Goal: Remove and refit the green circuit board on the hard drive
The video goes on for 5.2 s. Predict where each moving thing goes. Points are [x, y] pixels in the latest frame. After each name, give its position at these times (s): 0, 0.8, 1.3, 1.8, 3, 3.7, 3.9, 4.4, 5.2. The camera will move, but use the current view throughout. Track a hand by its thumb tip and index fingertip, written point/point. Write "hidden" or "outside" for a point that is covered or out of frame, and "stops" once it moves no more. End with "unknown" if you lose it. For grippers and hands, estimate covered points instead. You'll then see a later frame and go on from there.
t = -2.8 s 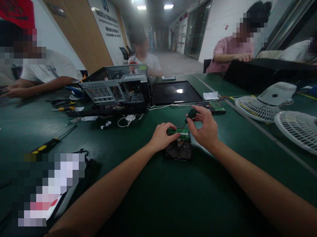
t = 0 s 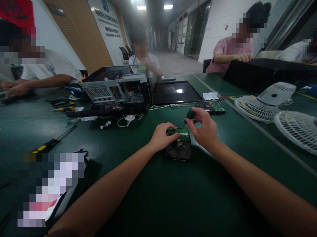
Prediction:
dark green-handled screwdriver: [187, 119] [189, 120] [190, 120] hidden [205, 120] [191, 130] stops

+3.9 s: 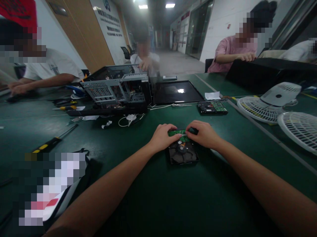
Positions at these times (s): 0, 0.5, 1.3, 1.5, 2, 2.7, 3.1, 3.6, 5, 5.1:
dark green-handled screwdriver: [193, 130] [194, 130] [193, 130] [197, 123] [203, 121] [196, 121] [196, 121] [192, 122] [189, 122] [189, 122]
left hand: [181, 135]/[178, 130] [181, 135]/[177, 130] [181, 135]/[177, 130] [181, 135]/[177, 130] [183, 135]/[177, 130] [183, 136]/[177, 130] [183, 136]/[177, 130] [181, 136]/[173, 131] [181, 135]/[168, 134] [180, 135]/[168, 135]
right hand: [188, 132]/[186, 132] [188, 131]/[187, 132] [188, 132]/[187, 132] [192, 124]/[191, 125] [205, 107]/[202, 111] [197, 111]/[197, 115] [196, 113]/[196, 115] [200, 110]/[190, 116] [194, 113]/[186, 116] [193, 113]/[186, 116]

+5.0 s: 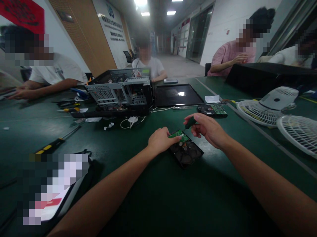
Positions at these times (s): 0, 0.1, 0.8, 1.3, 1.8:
right hand: [194, 116]/[186, 119] [193, 116]/[186, 118] [199, 112]/[189, 115] [198, 113]/[190, 116] [195, 115]/[190, 118]

